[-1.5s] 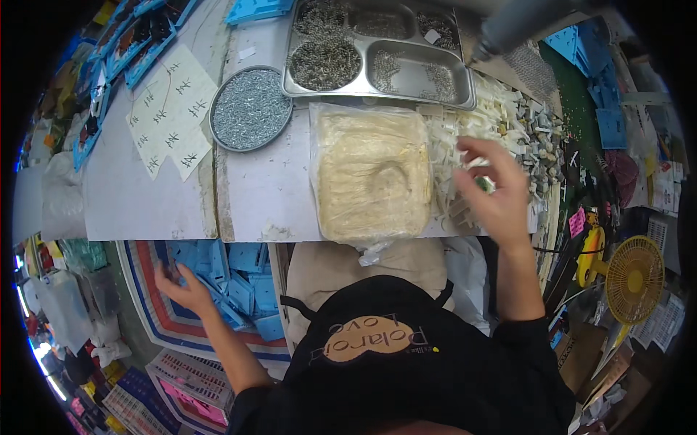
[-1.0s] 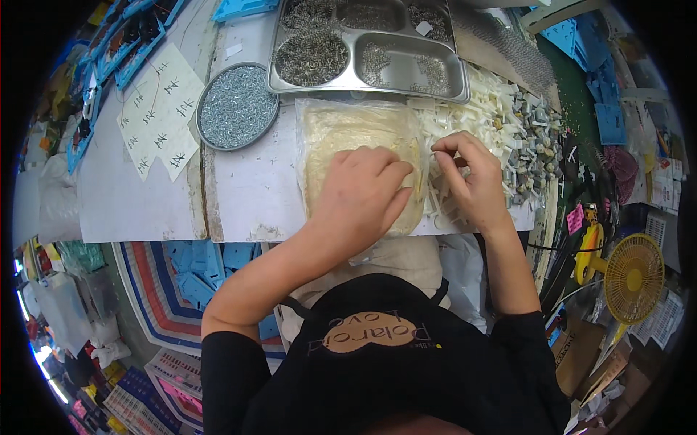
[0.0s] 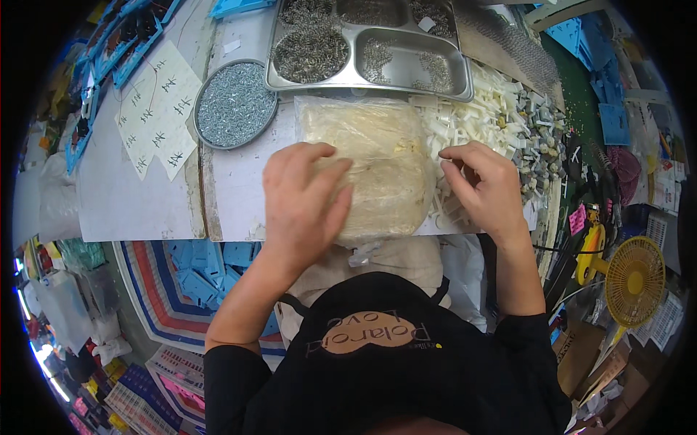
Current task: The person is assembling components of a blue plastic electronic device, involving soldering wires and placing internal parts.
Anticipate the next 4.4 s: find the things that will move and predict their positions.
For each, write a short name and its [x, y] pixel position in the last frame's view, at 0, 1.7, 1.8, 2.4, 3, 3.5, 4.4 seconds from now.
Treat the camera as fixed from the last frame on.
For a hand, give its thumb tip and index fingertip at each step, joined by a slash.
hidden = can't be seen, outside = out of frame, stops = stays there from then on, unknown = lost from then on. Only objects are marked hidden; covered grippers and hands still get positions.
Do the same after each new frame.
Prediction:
blue plastic housing with circuit board: hidden outside outside outside [193, 40] [381, 190] [355, 165]
left hand: [341, 189]/[344, 162] [387, 250]/[390, 200] [384, 249]/[390, 201] [135, 4]/[142, 11] [224, 109]/[248, 92] [358, 255]/[370, 228] [342, 238]/[355, 208]
right hand: [449, 167]/[448, 156] [413, 221]/[407, 179] [411, 222]/[403, 183] [425, 197]/[422, 181] [326, 106]/[282, 102] [423, 157]/[412, 148] [414, 155]/[419, 149]

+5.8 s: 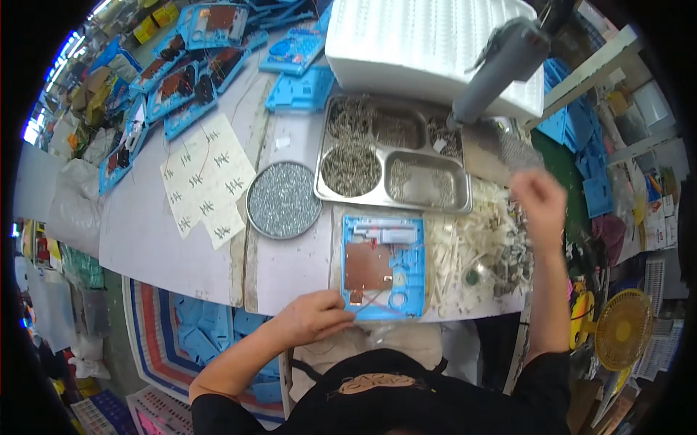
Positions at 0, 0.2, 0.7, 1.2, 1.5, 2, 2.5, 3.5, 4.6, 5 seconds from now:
small round black speaker: hidden hidden outside [389, 159] [399, 297] stops
white plastic slider: hidden hidden hidden hidden hidden hidden hidden [434, 301] [453, 313] [457, 313]
left hand: [348, 327]/[349, 318] [349, 327]/[351, 318] [350, 333]/[352, 325] [350, 326]/[351, 317] [347, 322]/[350, 314] [346, 324]/[349, 315] [356, 306]/[360, 294] [387, 305]/[387, 299] [404, 252]/[394, 249] [401, 251]/[393, 249]
right hand: [510, 187]/[509, 185] [514, 55]/[513, 50] outside unknown

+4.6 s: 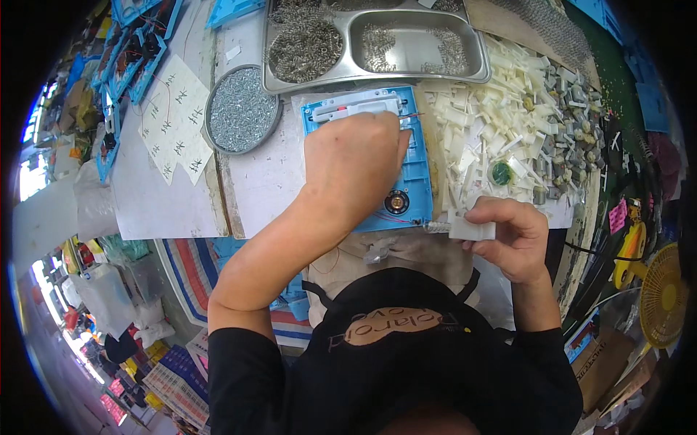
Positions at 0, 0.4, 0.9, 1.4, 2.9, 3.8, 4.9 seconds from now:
white plastic slider: [470, 228] [477, 228] [477, 216] [419, 173] [408, 172] stops
small grey button component: hidden hidden hidden hidden [549, 138] [563, 200] [511, 175]
left hand: [400, 138]/[387, 136] [396, 137]/[384, 135] [405, 148]/[395, 141] [371, 153]/[369, 149] [451, 165]/[442, 135] [545, 53]/[536, 41] [429, 229]/[433, 202]
right hand: [470, 255]/[466, 216] [475, 255]/[473, 214] [476, 239]/[475, 204] [441, 186]/[432, 167] [549, 148]/[559, 125] [552, 216]/[565, 175] [513, 189]/[502, 156]

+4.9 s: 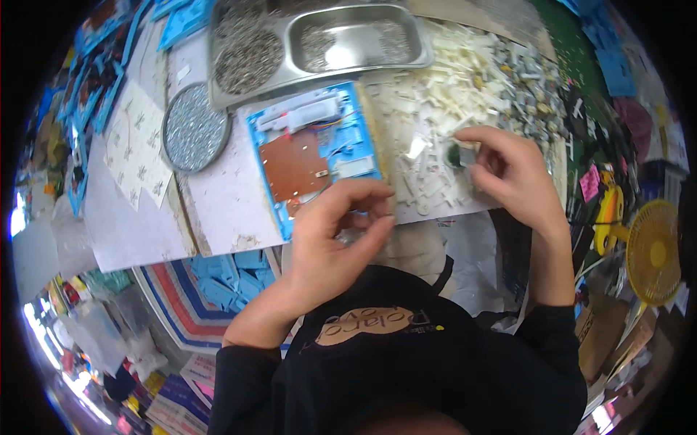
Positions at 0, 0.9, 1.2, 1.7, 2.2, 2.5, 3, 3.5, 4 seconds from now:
small grey button component: [467, 156] [403, 195] [397, 208] [392, 204] [412, 161] [355, 140] stops
left hand: [386, 221]/[386, 193] [379, 209]/[374, 199] [375, 219]/[368, 205] [372, 215]/[364, 203] [345, 172]/[351, 159] [332, 196]/[336, 180] [327, 185]/[327, 161] [329, 139]/[329, 114] [319, 130]/[316, 120]
right hand: [471, 170]/[456, 138] [409, 216]/[394, 174] [403, 220]/[395, 199] [407, 215]/[404, 197] [422, 179]/[419, 155] [372, 147]/[363, 128] stops

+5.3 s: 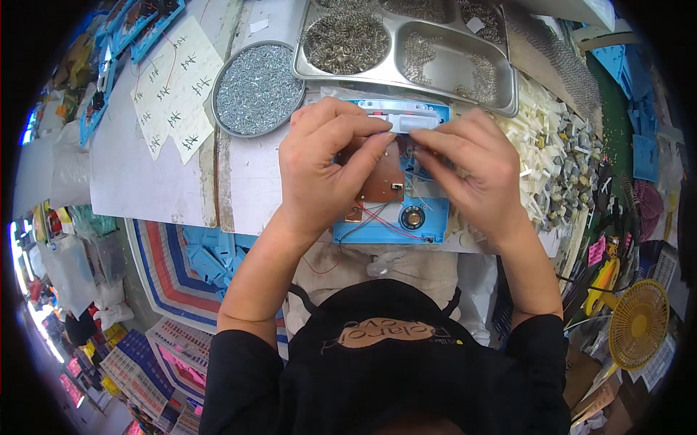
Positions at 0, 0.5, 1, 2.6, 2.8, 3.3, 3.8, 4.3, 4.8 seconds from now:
black soldering iron: hidden hidden hidden hidden hidden hidden [607, 242] [466, 130] [519, 172]
left hand: [385, 141]/[381, 132] [372, 152]/[372, 146] [373, 158]/[374, 150] [414, 168]/[417, 162] [417, 166]/[418, 160] [416, 168]/[416, 158] [411, 159]/[411, 151] [414, 163]/[414, 156] [418, 164]/[422, 156]
right hand: [421, 158]/[419, 137] [417, 155]/[421, 147] [401, 149]/[401, 142] [440, 181]/[442, 169] [437, 178]/[443, 162] [615, 248]/[614, 240] [598, 278]/[611, 256] [439, 156]/[448, 106] [499, 193]/[517, 168]

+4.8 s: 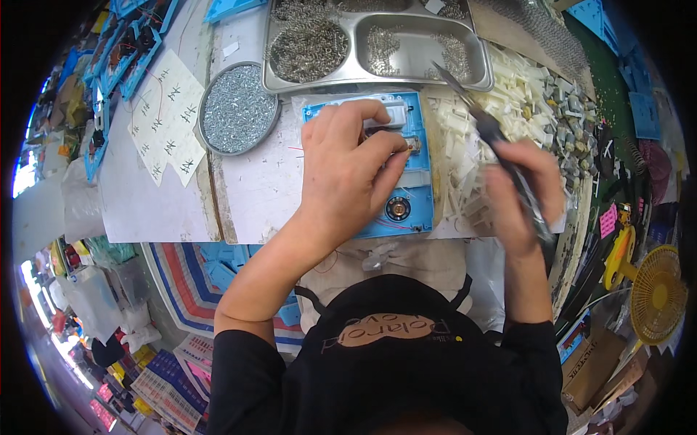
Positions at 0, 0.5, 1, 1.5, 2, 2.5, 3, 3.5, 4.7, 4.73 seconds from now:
black soldering iron: [500, 147] [500, 213] [494, 210] [499, 208] [504, 204] [496, 200] [488, 204] [504, 210] [507, 191] [508, 190]
right hand: [483, 172]/[496, 143] [491, 224]/[499, 199] [485, 221]/[494, 198] [492, 220]/[502, 196] [496, 217]/[506, 192] [486, 210]/[496, 188] [477, 211]/[484, 190] [494, 220]/[504, 201] [501, 201]/[516, 176] [502, 200]/[518, 175]

